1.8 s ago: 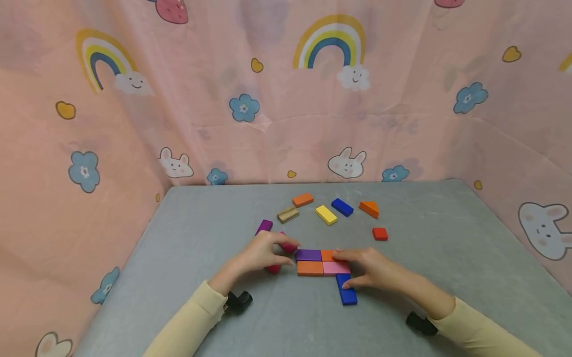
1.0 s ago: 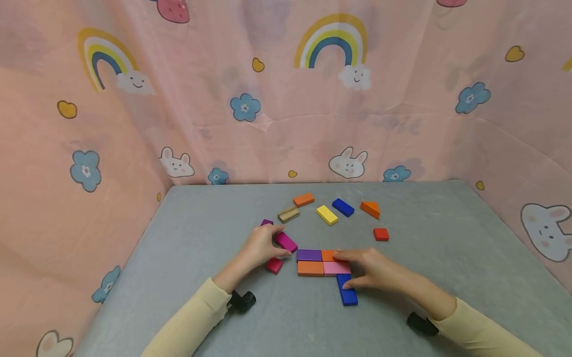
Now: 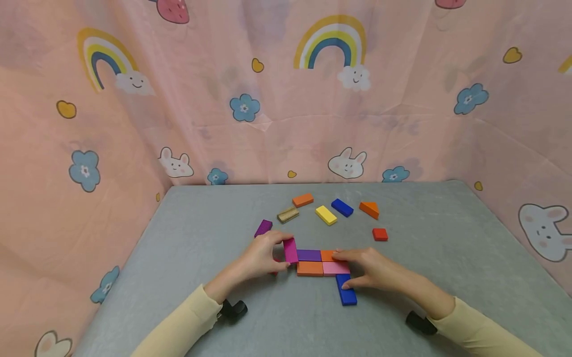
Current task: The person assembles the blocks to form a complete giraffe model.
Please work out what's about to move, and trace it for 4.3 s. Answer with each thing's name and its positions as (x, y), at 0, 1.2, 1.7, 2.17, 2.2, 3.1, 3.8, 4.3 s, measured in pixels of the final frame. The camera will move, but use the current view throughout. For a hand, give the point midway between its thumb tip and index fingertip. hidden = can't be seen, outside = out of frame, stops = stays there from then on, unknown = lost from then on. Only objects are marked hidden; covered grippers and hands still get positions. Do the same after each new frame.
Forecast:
magenta rectangular block: (290, 251) (302, 289) stops
pink square block: (273, 265) (273, 265) (273, 265) (273, 265) (273, 265) (273, 265) (273, 266) (283, 276)
left hand: (300, 248) (312, 287) (307, 287) (307, 288) (307, 288) (284, 264) (281, 263) (290, 275)

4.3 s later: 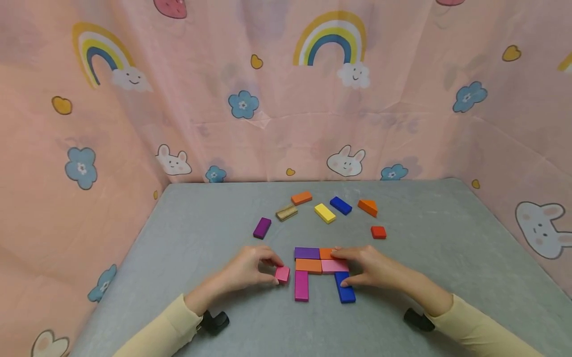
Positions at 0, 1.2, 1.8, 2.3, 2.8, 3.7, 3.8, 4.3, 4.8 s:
pink square block: (282, 274) (300, 309) stops
left hand: (289, 273) (306, 309) (300, 308) (300, 309) (301, 310) (317, 270) stops

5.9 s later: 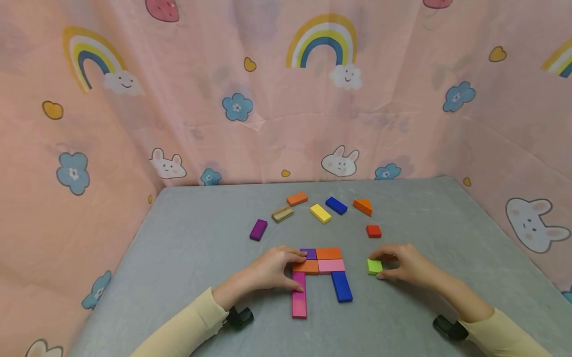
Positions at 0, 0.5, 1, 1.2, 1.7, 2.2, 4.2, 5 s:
lime green square block: (374, 267) (369, 271) (355, 292) (352, 298) (349, 304) (352, 308) stops
right hand: (379, 267) (374, 271) (361, 291) (358, 297) (355, 303) (359, 308) (364, 307) (350, 239)

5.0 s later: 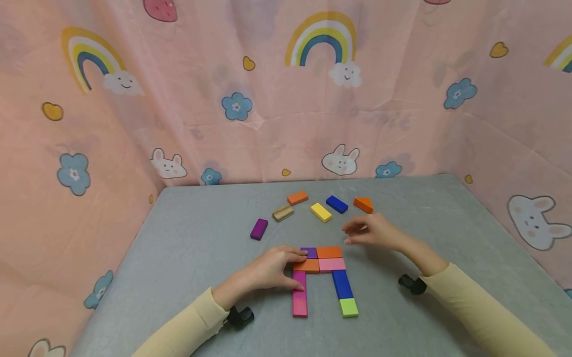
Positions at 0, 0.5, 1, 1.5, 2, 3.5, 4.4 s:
yellow rectangular block: (321, 212) (321, 212) (319, 214) (319, 214) (321, 214) (352, 254) (351, 254)
right hand: (351, 238) (338, 215) (335, 217) (327, 211) (329, 213) (357, 255) (356, 256)

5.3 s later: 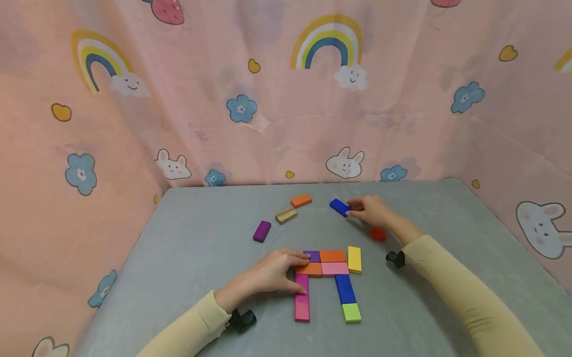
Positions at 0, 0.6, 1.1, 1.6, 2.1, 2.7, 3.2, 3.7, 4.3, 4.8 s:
blue rectangular block: (340, 207) (336, 211) (336, 211) (339, 211) (354, 223) (354, 236) stops
right hand: (353, 208) (349, 209) (344, 209) (347, 210) (363, 222) (362, 235) stops

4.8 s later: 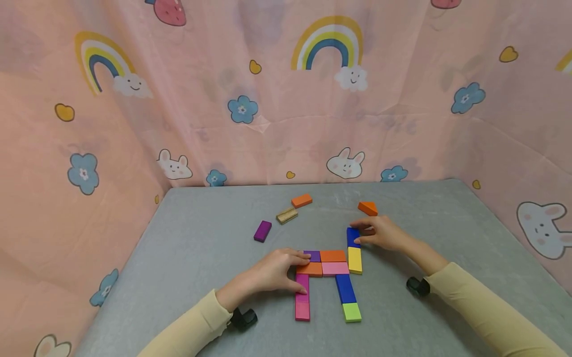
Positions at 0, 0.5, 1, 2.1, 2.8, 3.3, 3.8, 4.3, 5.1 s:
orange rectangular block: (302, 200) (302, 200) (302, 200) (304, 201) (308, 206) (308, 206) (308, 205) (318, 201) (348, 214)
right hand: (359, 233) (350, 213) (329, 195) (318, 199) (323, 211) (319, 202) (317, 204) (327, 200) (356, 211)

